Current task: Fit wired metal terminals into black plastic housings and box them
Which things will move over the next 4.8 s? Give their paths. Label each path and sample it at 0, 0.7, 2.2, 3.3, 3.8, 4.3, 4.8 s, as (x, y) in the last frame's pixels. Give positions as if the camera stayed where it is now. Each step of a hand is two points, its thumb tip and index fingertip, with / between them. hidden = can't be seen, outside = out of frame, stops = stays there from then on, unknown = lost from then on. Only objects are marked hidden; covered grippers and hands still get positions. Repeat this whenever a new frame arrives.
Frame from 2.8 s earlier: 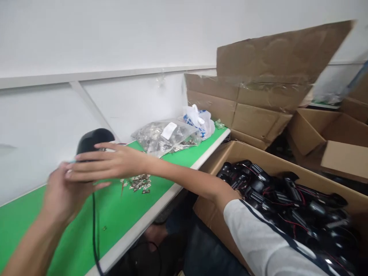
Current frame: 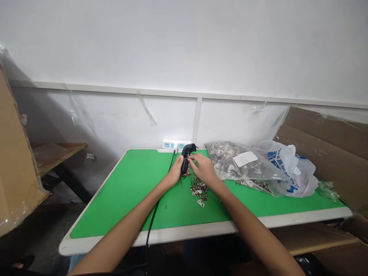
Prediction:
left hand: (184, 154)/(187, 161) (194, 169)/(189, 146) (192, 174)/(195, 157) (191, 167)/(187, 154) (190, 167)/(185, 154) (188, 167)/(185, 155) (188, 165)/(188, 149)

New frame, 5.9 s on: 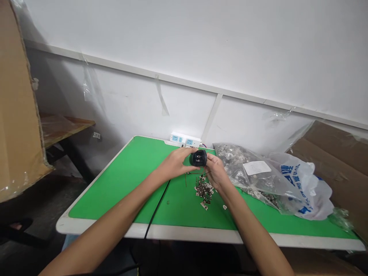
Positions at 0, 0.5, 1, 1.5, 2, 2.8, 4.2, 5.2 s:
black plastic housing: (198, 158) (200, 158) (197, 160) (198, 160) (195, 159) (198, 159) (182, 148) (182, 158)
left hand: (200, 169)/(200, 153) (200, 168)/(201, 151) (199, 169)/(199, 154) (197, 168)/(199, 153) (195, 166)/(196, 150) (196, 166)/(198, 152) (190, 143)/(183, 142) (183, 144)/(182, 150)
right hand: (199, 157)/(201, 159) (203, 157)/(202, 158) (200, 156)/(201, 159) (199, 156)/(200, 159) (199, 156)/(200, 156) (198, 154)/(193, 155) (193, 170)/(191, 168) (189, 171)/(189, 173)

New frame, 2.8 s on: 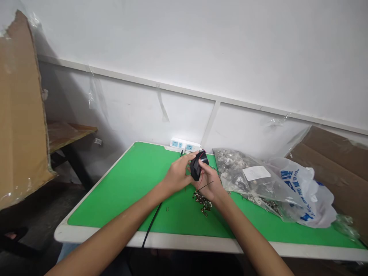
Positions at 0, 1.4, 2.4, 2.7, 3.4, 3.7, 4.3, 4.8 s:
black plastic housing: (198, 165) (182, 153) (182, 163) (184, 163) (181, 165) (184, 167) (187, 176) (190, 184)
wired metal terminal: hidden hidden hidden hidden hidden hidden (207, 164) (200, 165)
left hand: (196, 172)/(198, 157) (190, 149)/(184, 148) (184, 150)/(183, 155) (184, 150)/(181, 152) (182, 151)/(182, 152) (184, 153)/(185, 153) (191, 161)/(195, 160) (197, 166)/(197, 170)
right hand: (198, 160)/(193, 161) (193, 176)/(191, 174) (189, 176)/(189, 179) (197, 167)/(197, 169) (206, 183)/(207, 180) (214, 187)/(214, 183) (209, 166)/(206, 163) (199, 163)/(200, 167)

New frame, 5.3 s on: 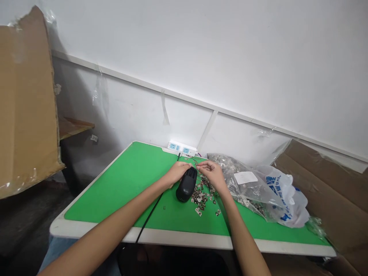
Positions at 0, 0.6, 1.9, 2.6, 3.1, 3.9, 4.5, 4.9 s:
black plastic housing: (187, 184) (189, 184) (191, 186) (193, 185) (193, 177) (189, 180) (189, 169) (188, 168)
left hand: (195, 165)/(193, 171) (196, 162)/(192, 170) (197, 166)/(189, 173) (197, 166)/(192, 170) (194, 162)/(194, 164) (195, 164)/(195, 164) (190, 155)/(188, 158) (189, 153)/(187, 155)
right hand: (196, 167)/(199, 166) (195, 166)/(195, 169) (193, 166)/(194, 168) (194, 165)/(194, 166) (198, 160)/(188, 164) (195, 164)/(186, 164) (185, 169)/(190, 158) (182, 172)/(188, 158)

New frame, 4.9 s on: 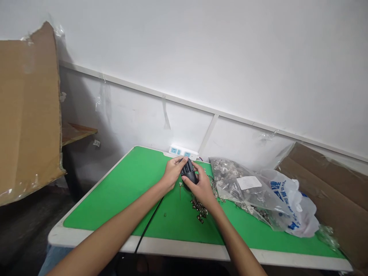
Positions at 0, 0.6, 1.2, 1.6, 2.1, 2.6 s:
black plastic housing: (189, 172) (198, 163) (202, 205) (208, 191) (210, 186) (197, 172)
left hand: (190, 157)/(189, 160) (183, 154)/(188, 154) (199, 190)/(210, 181) (210, 206)/(208, 188) (210, 200)/(203, 192) (199, 168)/(197, 163)
right hand: (184, 177)/(189, 162) (201, 173)/(203, 160) (213, 200)/(199, 188) (217, 190)/(203, 177) (225, 189)/(205, 176) (201, 171)/(200, 170)

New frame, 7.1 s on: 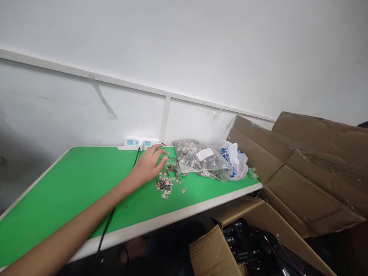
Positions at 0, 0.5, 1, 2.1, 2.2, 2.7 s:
black plastic housing: hidden (170, 172) (162, 166) (160, 165) (160, 164) (163, 166)
left hand: (164, 157)/(164, 155) (158, 170)/(161, 151) (157, 168)/(164, 163) (154, 167)/(162, 154) (154, 168)/(161, 153) (156, 169)/(164, 157)

